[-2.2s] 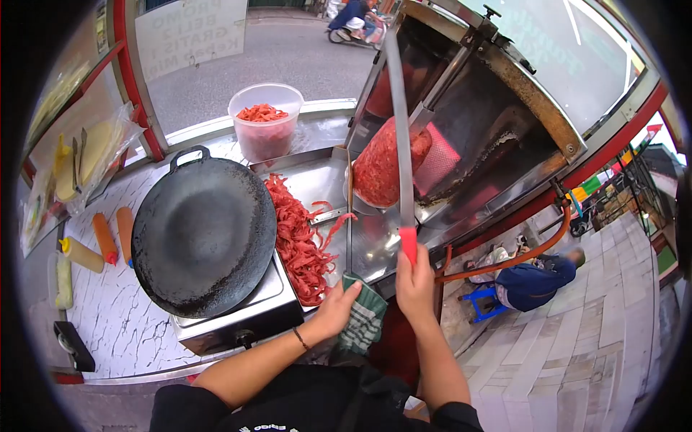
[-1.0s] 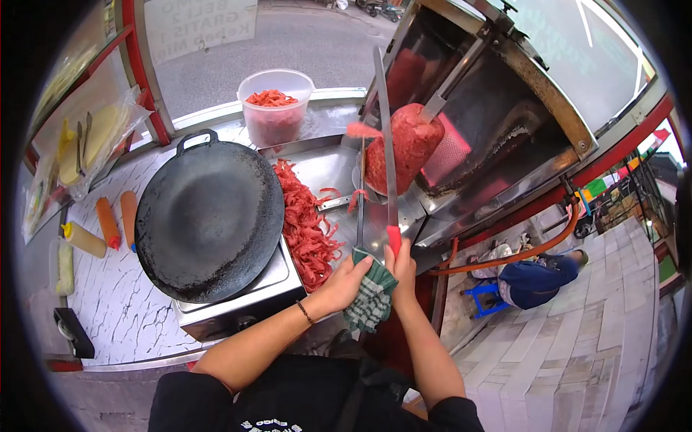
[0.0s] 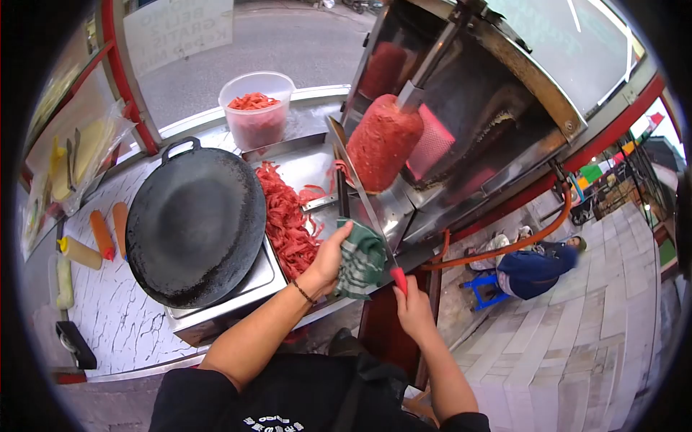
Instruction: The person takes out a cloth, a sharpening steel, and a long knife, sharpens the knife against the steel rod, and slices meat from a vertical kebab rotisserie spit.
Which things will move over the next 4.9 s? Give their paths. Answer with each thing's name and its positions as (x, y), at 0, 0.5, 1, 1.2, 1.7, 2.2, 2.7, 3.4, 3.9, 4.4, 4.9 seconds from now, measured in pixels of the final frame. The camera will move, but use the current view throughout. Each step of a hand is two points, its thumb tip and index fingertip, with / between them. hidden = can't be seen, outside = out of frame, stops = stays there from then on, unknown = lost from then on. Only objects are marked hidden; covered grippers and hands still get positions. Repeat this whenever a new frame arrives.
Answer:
long knife with red handle: (367, 205) (413, 243) (420, 239) (418, 210) (385, 164) (372, 165) (357, 168) (407, 239) (424, 247) (403, 165) (386, 154)
green checked cloth: (360, 259) (336, 254) (330, 264) (337, 294) (354, 301) (357, 287) (360, 266) (326, 248) (324, 252) (337, 299) (346, 303)
steel rod tool with flat end: (342, 178) (337, 175) (334, 180) (331, 193) (341, 198) (341, 192) (341, 176) (334, 171) (331, 173) (332, 195) (338, 197)
left hand: (349, 218)/(369, 232) (331, 219)/(342, 227) (327, 227)/(341, 242) (331, 253)/(345, 268) (349, 263)/(353, 268) (351, 248)/(358, 258) (351, 227)/(360, 242) (326, 216)/(335, 222) (324, 218)/(329, 228) (333, 256)/(344, 270) (343, 261)/(349, 266)
right hand: (397, 287)/(402, 280) (469, 313)/(475, 307) (482, 307)/(489, 299) (476, 300)/(475, 292) (376, 241)/(379, 237) (375, 251)/(380, 236) (381, 262)/(383, 250) (460, 314)/(466, 308) (479, 315)/(486, 308) (432, 276)/(433, 270) (371, 242)/(375, 236)

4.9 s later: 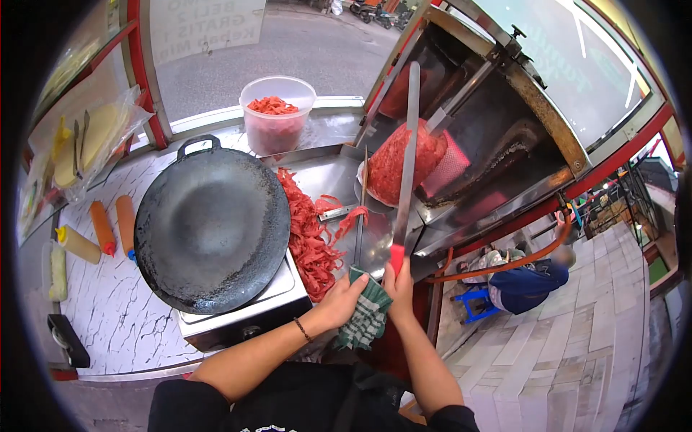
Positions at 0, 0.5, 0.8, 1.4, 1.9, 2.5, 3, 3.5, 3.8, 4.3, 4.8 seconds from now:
long knife with red handle: (408, 173) (390, 160) (380, 182) (411, 248) (423, 252) (433, 227) (415, 155) (400, 181) (389, 207) (380, 203) (427, 221)
green checked cloth: (365, 312) (372, 297) (374, 283) (350, 259) (348, 260) (347, 298) (371, 305) (377, 295) (379, 284) (383, 269) (363, 278)
steel rod tool with flat end: (362, 211) (364, 201) (364, 193) (361, 184) (362, 184) (354, 204) (363, 207) (365, 199) (365, 190) (367, 184) (360, 191)
left hand: (365, 272)/(368, 277) (370, 259)/(372, 269) (371, 244)/(376, 257) (349, 226)/(364, 236) (347, 228)/(357, 239) (344, 259)/(359, 276) (370, 271)/(372, 278) (375, 257)/(382, 266) (377, 247)/(385, 257) (377, 232)/(391, 247) (361, 242)/(376, 257)
right hand: (389, 254)/(392, 249) (390, 249)/(396, 243) (391, 267)/(394, 254) (450, 314)/(455, 307) (471, 318)/(476, 312) (480, 311)/(481, 307) (397, 242)/(399, 239) (391, 263)/(397, 254) (394, 283)/(398, 272) (411, 281)/(415, 274) (466, 310)/(466, 302)

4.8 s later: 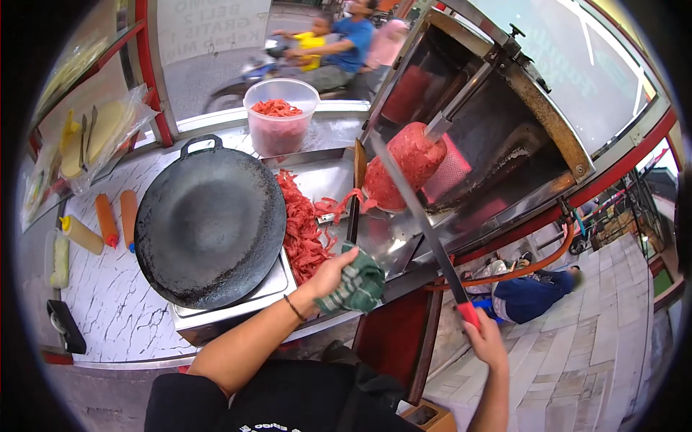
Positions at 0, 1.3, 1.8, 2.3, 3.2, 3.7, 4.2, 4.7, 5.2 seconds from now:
long knife with red handle: (425, 227) (387, 217) (424, 257) (441, 263) (426, 164) (412, 154) (394, 184) (382, 212) (416, 241)
green checked cloth: (356, 282) (374, 284) (345, 266) (340, 273) (367, 313) (371, 306) (374, 294) (377, 278) (351, 274)
steel rod tool with flat end: (356, 194) (363, 193) (359, 189) (357, 192) (361, 213) (364, 207) (364, 198) (364, 189) (357, 190)
left hand: (355, 245)/(370, 261) (370, 243)/(379, 258) (346, 234)/(355, 243) (342, 234)/(351, 246) (365, 278)/(365, 281) (369, 271)/(371, 277) (371, 259)/(371, 266) (375, 239)/(383, 253) (352, 239)/(370, 255)
right hand: (461, 319)/(462, 311) (405, 294)/(411, 285) (472, 325)/(477, 318) (493, 325)/(498, 318) (420, 260)/(422, 259) (389, 248)/(393, 243) (383, 277)/(387, 267) (395, 294)/(398, 280) (449, 325)/(450, 316)

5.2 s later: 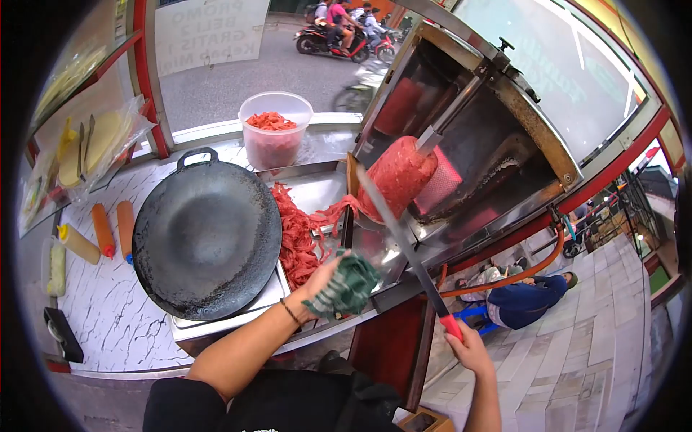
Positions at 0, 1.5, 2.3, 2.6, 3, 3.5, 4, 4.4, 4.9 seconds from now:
long knife with red handle: (409, 252) (371, 192) (416, 270) (424, 267) (411, 188) (392, 186) (374, 194) (387, 235) (428, 270)
green checked cloth: (346, 285) (369, 298) (339, 277) (332, 286) (356, 323) (364, 314) (369, 297) (355, 278) (336, 279)
steel rod tool with flat end: (350, 203) (356, 207) (352, 202) (347, 206) (351, 226) (356, 219) (357, 207) (353, 200) (350, 203)
left hand: (346, 251)/(364, 266) (367, 260)/(373, 273) (342, 243)/(351, 256) (335, 250)/(348, 265) (354, 286)/(359, 294) (363, 282)/(366, 287) (367, 262)/(371, 273) (350, 241)/(368, 257) (339, 243)/(350, 256)
right hand: (443, 333)/(444, 324) (386, 285)/(387, 271) (467, 337)/(474, 330) (481, 334)/(486, 326) (420, 287)/(421, 280) (383, 271)/(386, 263) (384, 285)/(387, 273) (424, 310)/(429, 303) (481, 333)/(486, 326)

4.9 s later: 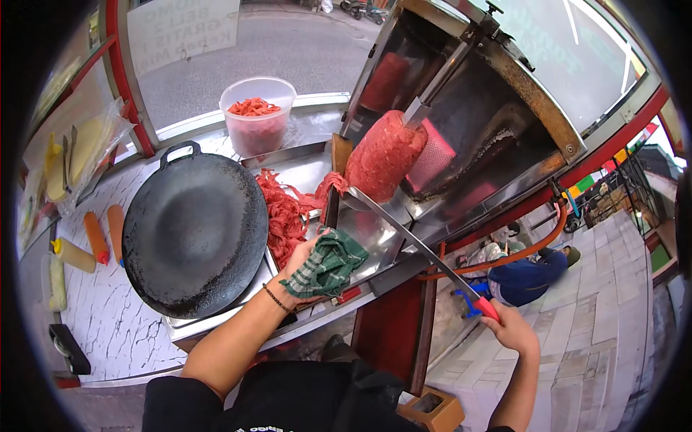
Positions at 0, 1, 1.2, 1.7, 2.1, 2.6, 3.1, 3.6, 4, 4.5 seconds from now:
long knife with red handle: (424, 251) (380, 184) (372, 164) (376, 214) (406, 244) (429, 243) (392, 140) (373, 155) (362, 170) (379, 224)
green checked cloth: (327, 266) (350, 303) (356, 294) (356, 277) (332, 265) (323, 272) (352, 312) (355, 296) (359, 279) (358, 266)
steel rod tool with flat end: (336, 185) (339, 200) (342, 196) (339, 182) (336, 183) (334, 188) (339, 209) (341, 195) (344, 184) (342, 177)
left hand: (327, 227)/(339, 240) (349, 264)/(357, 275) (352, 256)/(361, 267) (349, 236)/(364, 252) (330, 227)/(342, 240) (326, 234)/(340, 248) (350, 275)/(355, 287) (351, 258)/(359, 268) (355, 241)/(365, 254) (352, 225)/(368, 244)
right hand: (482, 315)/(487, 308) (378, 266)/(382, 254) (377, 253)/(380, 246) (397, 289)/(401, 279) (452, 312)/(454, 301) (496, 309)/(499, 300) (392, 233)/(393, 229) (374, 246)/(378, 240) (377, 265)/(380, 251) (408, 303)/(412, 294)

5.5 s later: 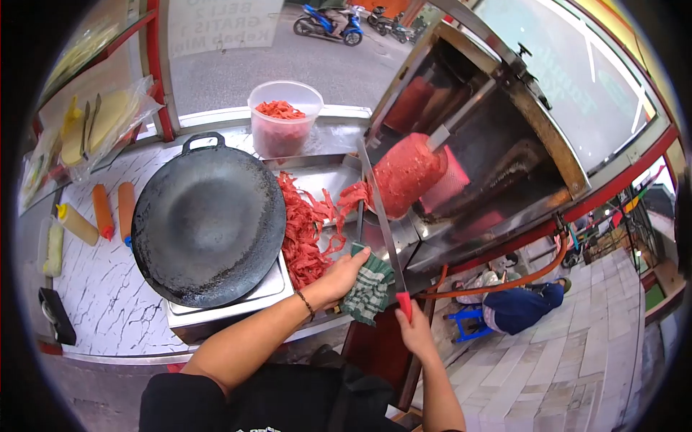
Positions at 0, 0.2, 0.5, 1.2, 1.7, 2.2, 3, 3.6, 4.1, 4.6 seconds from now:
long knife with red handle: (386, 229) (385, 221) (429, 267) (435, 260) (437, 224) (405, 177) (382, 226) (422, 266) (419, 176) (399, 154)
green checked cloth: (368, 286) (364, 277) (349, 272) (340, 274) (330, 303) (349, 319) (364, 288) (346, 272) (352, 315) (360, 311)
steel rod tool with flat end: (361, 195) (361, 195) (358, 195) (358, 198) (347, 210) (353, 220) (361, 197) (358, 199) (353, 218) (357, 214)
left hand: (367, 246)/(377, 266) (361, 238)/(377, 259) (351, 234)/(365, 249) (347, 235)/(358, 250) (337, 265)/(349, 285) (352, 283)/(357, 294) (365, 249)/(375, 265) (346, 232)/(366, 249) (354, 278)/(362, 288) (361, 275)/(366, 286)
right hand: (399, 302)/(403, 290) (416, 299)/(422, 293) (477, 335)/(480, 326) (495, 327)/(499, 317) (481, 315)/(481, 304) (384, 264)/(389, 254) (387, 297)/(393, 288) (469, 337)/(474, 330) (416, 269)/(418, 264) (385, 237)/(391, 231)

